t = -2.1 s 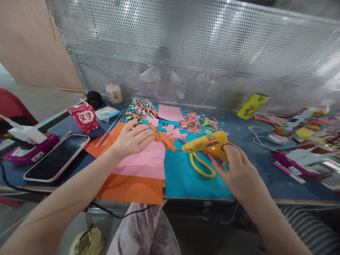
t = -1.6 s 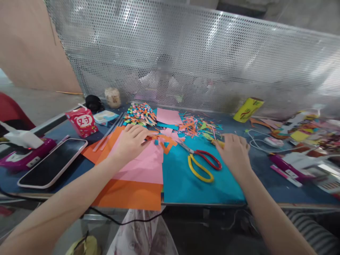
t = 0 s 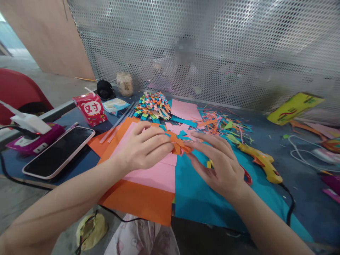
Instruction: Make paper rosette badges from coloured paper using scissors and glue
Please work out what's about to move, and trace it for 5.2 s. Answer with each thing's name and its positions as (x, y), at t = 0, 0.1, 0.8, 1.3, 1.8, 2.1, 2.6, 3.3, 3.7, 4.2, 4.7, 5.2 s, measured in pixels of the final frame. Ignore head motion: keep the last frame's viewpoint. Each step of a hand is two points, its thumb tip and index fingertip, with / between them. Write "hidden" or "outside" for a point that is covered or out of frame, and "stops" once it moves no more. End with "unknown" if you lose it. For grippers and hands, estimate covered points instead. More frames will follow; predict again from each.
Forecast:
orange, pink and blue paper rosette: (178, 144) (179, 144) (182, 144) (187, 144) (190, 141) (188, 143) (188, 143) (184, 146) (182, 143) (182, 152) (180, 151) (180, 153)
left hand: (168, 144)/(171, 149) (167, 144)/(171, 149) (178, 140)/(167, 132) (166, 126)/(166, 136) (172, 130)/(168, 134) (177, 148)/(173, 137) (178, 149)/(175, 138) (178, 146)/(173, 137) (172, 128)/(169, 135) (171, 129)/(172, 122) (171, 138)/(165, 117) (169, 136)/(166, 120)
right hand: (190, 153)/(186, 144) (191, 153)/(191, 139) (184, 148)/(185, 148) (187, 148)/(189, 149) (203, 140)/(198, 142) (197, 143)/(193, 146) (198, 143)/(194, 146) (193, 148)/(186, 151) (195, 146)/(190, 148) (184, 152)/(188, 155) (184, 151)/(188, 157) (183, 153)/(185, 157)

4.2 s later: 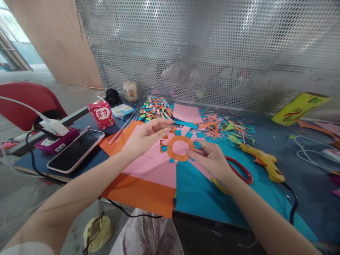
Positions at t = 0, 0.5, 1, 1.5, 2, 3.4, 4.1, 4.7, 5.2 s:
orange, pink and blue paper rosette: (181, 148) (178, 147) (178, 149) (182, 144) (182, 142) (191, 134) (188, 137) stops
left hand: (171, 129)/(172, 123) (172, 137)/(166, 119) (170, 136)/(166, 122) (159, 124)/(156, 118) (168, 127)/(164, 123) (174, 146)/(171, 143) (187, 164)/(179, 161) (200, 198)/(199, 195) (199, 197)/(199, 193)
right hand: (183, 150)/(188, 153) (183, 149)/(188, 155) (183, 151)/(185, 155) (188, 147)/(193, 153) (188, 145)/(196, 151) (197, 139)/(208, 146) (193, 140)/(205, 147) stops

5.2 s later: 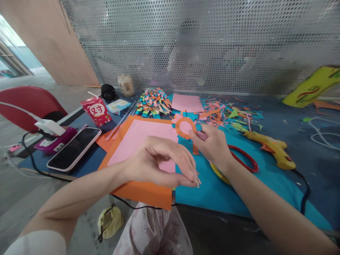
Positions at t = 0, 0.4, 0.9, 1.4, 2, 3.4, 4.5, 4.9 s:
left hand: (192, 192)/(190, 188) (191, 187)/(191, 185) (189, 185)/(183, 174) (190, 183)/(190, 177) (190, 181)/(185, 176) (185, 178)/(164, 173) (179, 173)/(166, 173) (183, 174)/(180, 175)

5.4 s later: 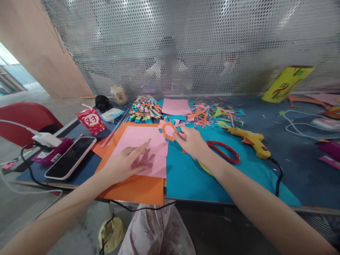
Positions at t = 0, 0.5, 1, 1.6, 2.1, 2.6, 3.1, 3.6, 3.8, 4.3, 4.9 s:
orange, pink and blue paper rosette: (169, 130) (170, 132) (172, 130) (169, 132) (170, 131) (170, 132) (172, 131) (173, 124) (171, 129) (170, 130) (168, 134)
left hand: (147, 163)/(151, 143) (145, 166)/(160, 159) (156, 168)/(165, 149) (150, 168)/(153, 143) (153, 169)/(162, 150) (203, 249)/(230, 231) (215, 247)/(234, 214) (180, 143)/(173, 145) (148, 111)/(145, 113) (163, 125)/(159, 117) (164, 125)/(161, 120)
right hand: (174, 133)/(178, 136) (175, 134)/(176, 135) (177, 132)/(176, 132) (174, 134)/(174, 134) (174, 133)/(174, 134) (175, 133)/(177, 135) (175, 132)/(181, 134) (176, 128)/(178, 128) (175, 129)/(177, 128) (173, 131)/(175, 128) (171, 133)/(172, 133)

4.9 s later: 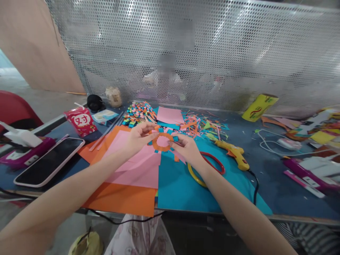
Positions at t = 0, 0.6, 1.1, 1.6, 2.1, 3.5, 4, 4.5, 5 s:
yellow hot glue gun: (234, 152) (234, 152) (234, 152) (234, 152) (234, 152) (234, 152) (234, 152) (227, 148) (216, 142)
orange, pink and blue paper rosette: (163, 142) (163, 141) (163, 141) (163, 142) (171, 132) (151, 143) (147, 146) stops
short orange paper strip: hidden hidden hidden hidden hidden (181, 139) (167, 143) stops
left hand: (160, 133)/(157, 128) (161, 133)/(157, 129) (162, 133)/(157, 134) (164, 134)/(157, 134) (164, 142)/(161, 125) (157, 139)/(157, 135) (162, 140)/(162, 143) (161, 137)/(157, 141) (160, 136)/(158, 139)
right hand: (166, 142)/(167, 141) (167, 142)/(167, 141) (167, 141)/(166, 141) (168, 141)/(167, 140) (175, 135)/(174, 133) (181, 141)/(180, 141) (174, 144)/(174, 144) unknown

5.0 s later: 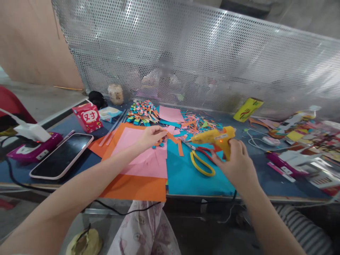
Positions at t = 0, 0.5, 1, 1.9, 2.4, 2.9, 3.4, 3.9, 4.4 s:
yellow hot glue gun: (218, 137) (206, 138) (206, 140) (206, 141) (234, 147) stops
orange, pink and blue paper rosette: (159, 142) (159, 142) (159, 142) (159, 142) (159, 142) (159, 142) (155, 138) (158, 139) (167, 139)
short orange paper strip: (172, 138) (172, 138) (171, 136) (173, 136) (171, 132) (168, 131) (172, 131) (176, 130) (172, 132)
left hand: (168, 132)/(166, 135) (167, 131)/(167, 135) (166, 131)/(167, 135) (170, 131)/(167, 135) (167, 128)/(166, 130) (165, 130)/(164, 133) (157, 138)/(153, 128) (161, 135)/(153, 130) (166, 132)/(162, 124)
right hand: (212, 149)/(222, 142) (204, 149)/(211, 143) (205, 150)/(211, 144) (204, 152)/(209, 145) (224, 141)/(232, 145) (169, 134)/(168, 137) (171, 132)/(173, 130) (175, 129)/(177, 128) (171, 136)/(169, 134)

